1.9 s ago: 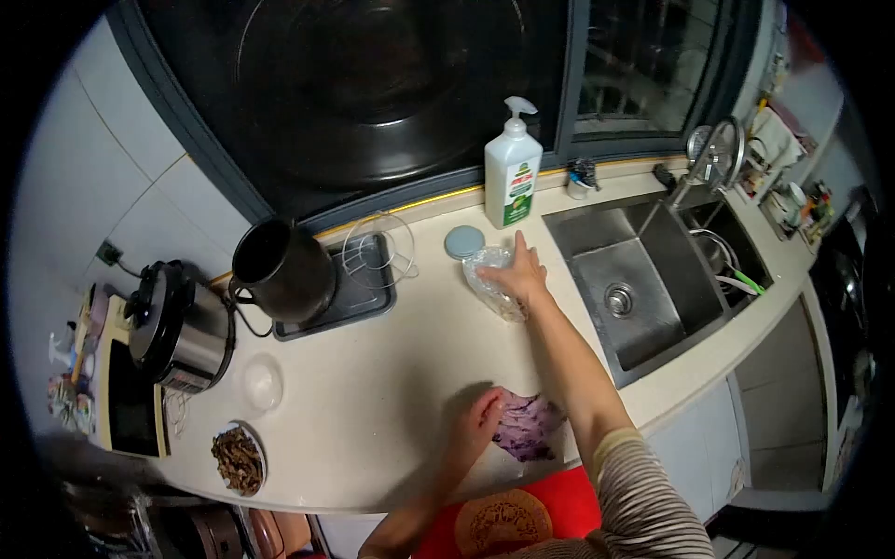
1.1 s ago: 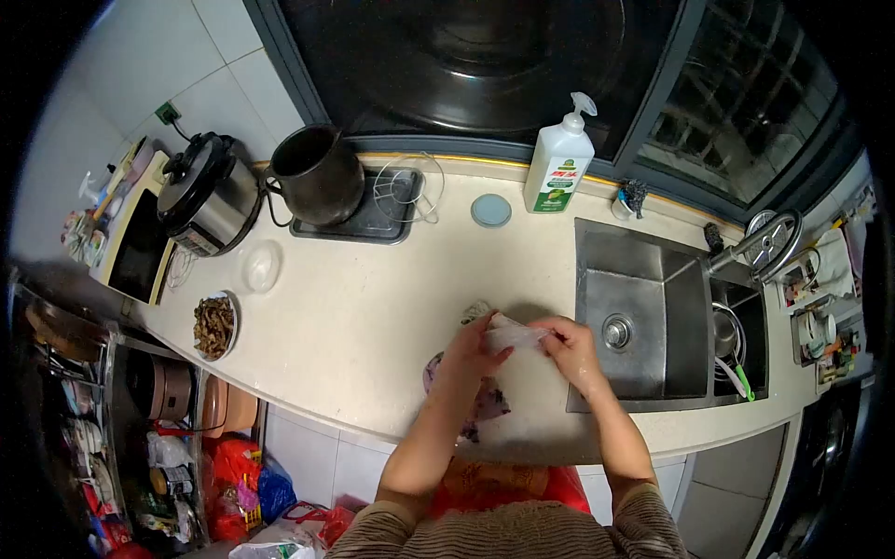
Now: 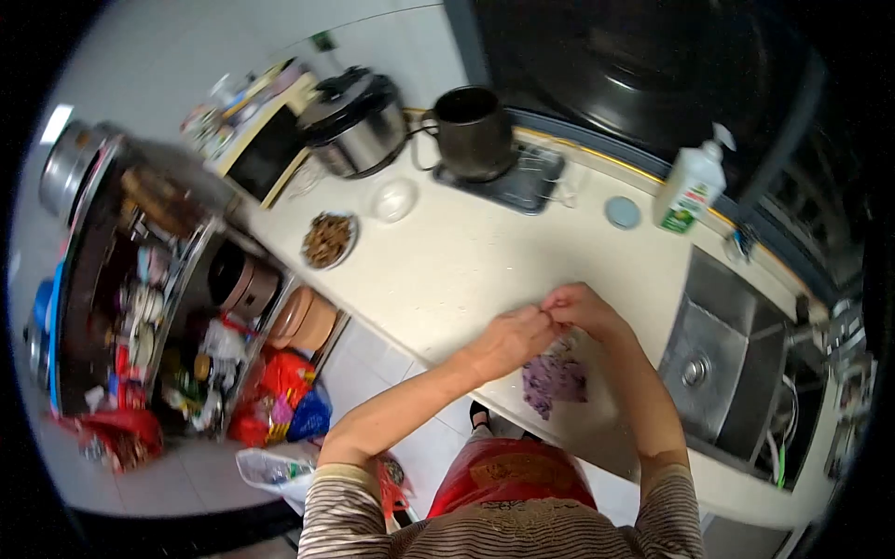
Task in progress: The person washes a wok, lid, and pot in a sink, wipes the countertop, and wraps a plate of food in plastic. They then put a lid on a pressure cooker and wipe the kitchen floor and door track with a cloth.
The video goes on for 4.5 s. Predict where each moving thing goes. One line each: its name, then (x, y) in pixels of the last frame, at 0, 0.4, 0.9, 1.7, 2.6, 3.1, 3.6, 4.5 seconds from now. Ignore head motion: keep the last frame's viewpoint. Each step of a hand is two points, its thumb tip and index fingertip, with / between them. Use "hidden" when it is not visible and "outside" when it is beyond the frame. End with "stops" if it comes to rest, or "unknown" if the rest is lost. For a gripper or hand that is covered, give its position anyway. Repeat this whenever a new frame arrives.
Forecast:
crumpled clear plastic wrap: (530, 328) (480, 338) (377, 427) (299, 503) hidden hidden hidden hidden
left hand: (546, 337)/(548, 333) (471, 342)/(473, 335) (361, 425)/(360, 421) (326, 505)/(315, 500) (358, 503)/(359, 507) (544, 474)/(534, 483) outside unknown
right hand: (548, 318)/(542, 316) (482, 348)/(478, 331) (371, 425)/(367, 418) (313, 515)/(314, 511) (392, 478)/(401, 477) (578, 531)/(580, 530) outside unknown

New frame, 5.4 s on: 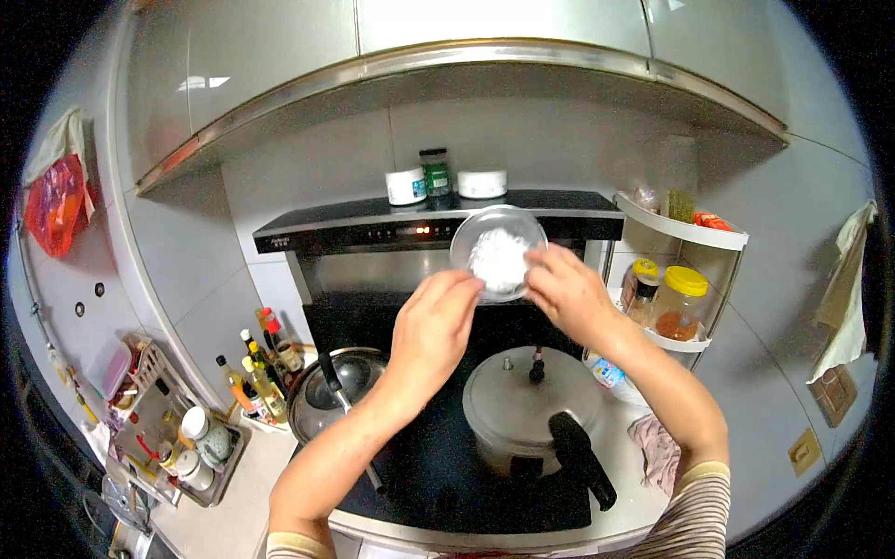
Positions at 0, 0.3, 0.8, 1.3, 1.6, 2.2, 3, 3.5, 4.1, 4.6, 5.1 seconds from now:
clear plastic food cover: (498, 259) (487, 331) (453, 278) (460, 304) (465, 313) (255, 452) hidden hidden hidden hidden hidden
clear plastic tub of food covers: (498, 253) (476, 329) (520, 257) (539, 174) (540, 178) hidden hidden hidden hidden hidden hidden
left hand: (473, 298)/(478, 288) (475, 322)/(471, 320) (437, 271)/(444, 264) (449, 295)/(453, 284) (444, 297)/(452, 294) (197, 469)/(212, 460) unknown
right hand: (532, 290)/(537, 281) (513, 367)/(512, 359) (541, 279)/(554, 269) (550, 161)/(557, 145) (463, 305)/(467, 298) (295, 434)/(287, 426) unknown

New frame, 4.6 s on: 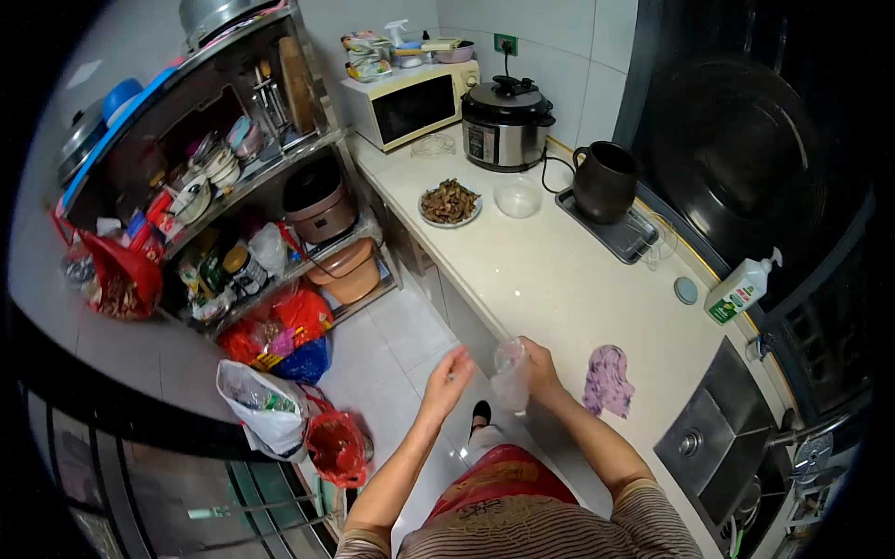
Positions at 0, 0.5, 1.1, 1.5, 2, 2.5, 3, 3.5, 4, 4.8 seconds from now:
clear plastic food cover: (510, 376) (468, 193) (458, 198) (456, 200) (458, 199) (464, 198) (452, 216) (429, 229) (445, 192) (450, 211)
left hand: (470, 364)/(465, 348) (461, 188)/(446, 165) (455, 186)/(453, 169) (456, 186)/(454, 171) (456, 187)/(453, 170) (448, 192)/(452, 174) (434, 197)/(433, 200) (403, 219)/(404, 216) (429, 175)/(435, 176) (451, 188)/(444, 192)
right hand: (514, 349)/(505, 347) (469, 191)/(471, 179) (462, 190)/(470, 181) (465, 181)/(471, 186) (467, 182)/(472, 185) (472, 191)/(479, 190) (482, 214)/(479, 212) (463, 225)/(469, 225) (481, 190)/(487, 197) (486, 201)/(488, 214)

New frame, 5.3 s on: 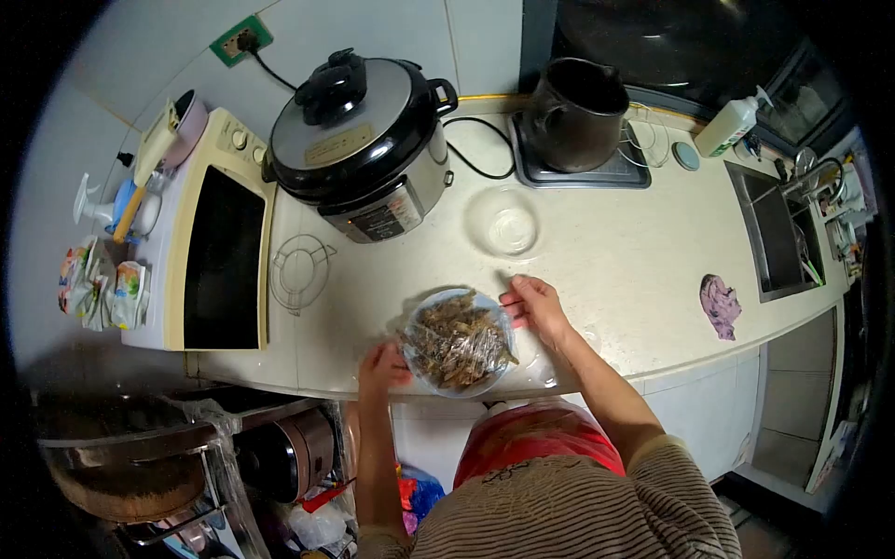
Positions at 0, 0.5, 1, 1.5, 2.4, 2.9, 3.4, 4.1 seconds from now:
empty clear plastic bowl: (505, 224) (493, 184) (494, 184) (395, 311) (323, 537) (345, 535) hidden hidden
left hand: (393, 347)/(395, 346) (442, 377)/(428, 352) (498, 340)/(481, 323) (394, 386)/(360, 374) outside (332, 557)/(329, 553) (312, 537)/(311, 536) (315, 541)/(314, 544)
right hand: (513, 277)/(510, 282) (512, 216)/(518, 211) (529, 201)/(524, 225) (421, 332)/(406, 320) (307, 530)/(301, 528) (307, 520)/(297, 519) (297, 517)/(286, 515) (322, 532)/(305, 531)

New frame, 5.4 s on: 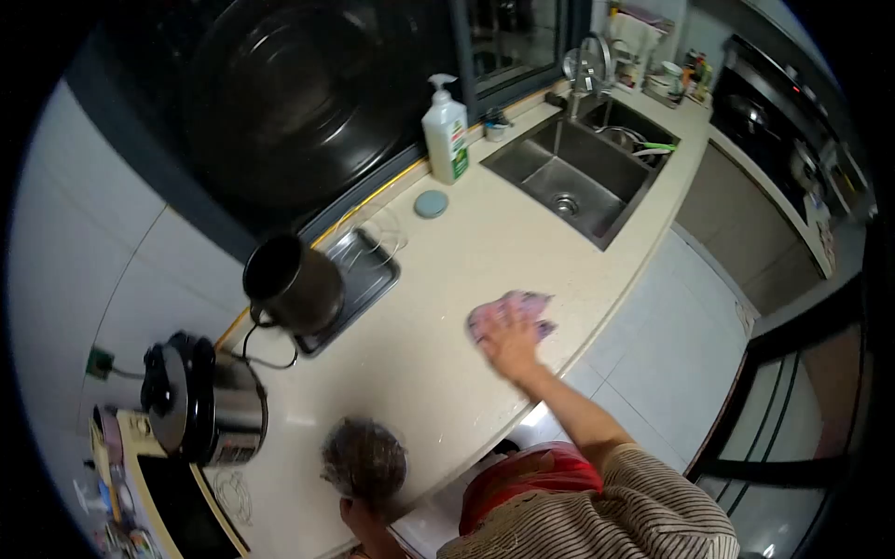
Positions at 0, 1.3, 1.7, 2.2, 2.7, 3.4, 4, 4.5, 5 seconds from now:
clear plastic food cover: (364, 458) (508, 264) (453, 263) (455, 285) stops
blue plate of fried fish: (364, 461) (510, 264) (455, 263) (459, 284) stops
purple floral cloth: (510, 319) (665, 222) (625, 263) (632, 252) (693, 221) (658, 184) (630, 230) (685, 117) (652, 21)
left hand: (357, 489)/(353, 485) (505, 300)/(494, 292) (450, 286)/(451, 281) (612, 252)/(606, 254) (638, 219)/(632, 219) (590, 179)/(587, 179) (615, 276)/(615, 266) (657, 118)/(653, 120) (627, 6)/(623, 5)
right hand: (483, 344)/(482, 320) (637, 230)/(638, 219) (594, 298)/(586, 289) (578, 271)/(573, 253) (689, 227)/(683, 224) (667, 173)/(664, 167) (657, 230)/(652, 229) (696, 110)/(692, 103) (668, 25)/(664, 19)

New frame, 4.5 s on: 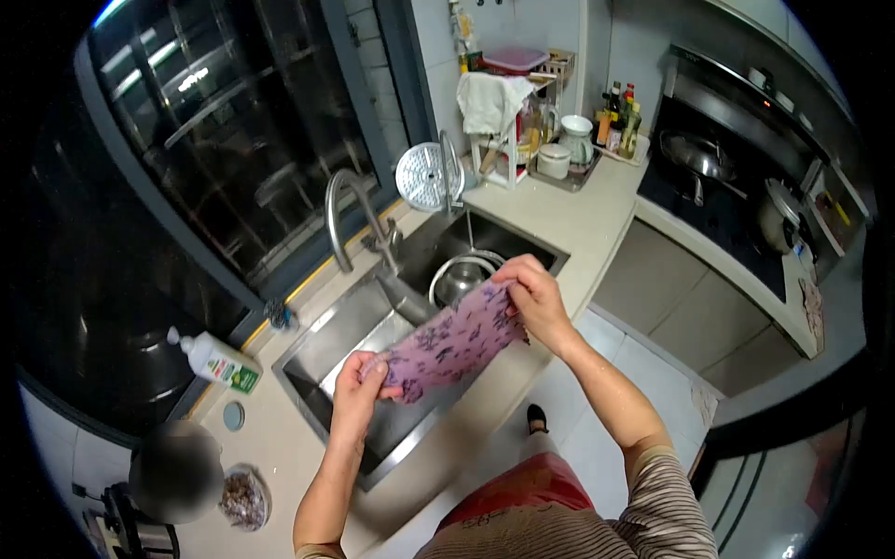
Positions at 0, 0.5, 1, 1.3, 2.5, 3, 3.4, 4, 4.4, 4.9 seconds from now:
purple floral cloth: (450, 341) (451, 98) hidden hidden hidden hidden (450, 161) stops
pale pink towel: (811, 307) (811, 307) (811, 307) (811, 307) (804, 298) (827, 300) (669, 418) (480, 468) (314, 421) (271, 404)
left hand: (383, 362)/(384, 360) (401, 84)/(398, 85) (442, 279)/(440, 279) (574, 308)/(570, 308) (708, 405)/(700, 407) (723, 393)/(717, 389) (682, 430)/(669, 429) (462, 485)/(455, 469) (293, 445)/(290, 429) (264, 440)/(268, 427)
right hand: (513, 286)/(498, 279) (508, 79)/(498, 69) (592, 270)/(589, 272) (686, 342)/(683, 342) (809, 294)/(812, 288) (819, 305)/(816, 303) (700, 419)/(686, 413) (509, 416)/(499, 417) (294, 352)/(290, 350) (238, 363)/(235, 359)

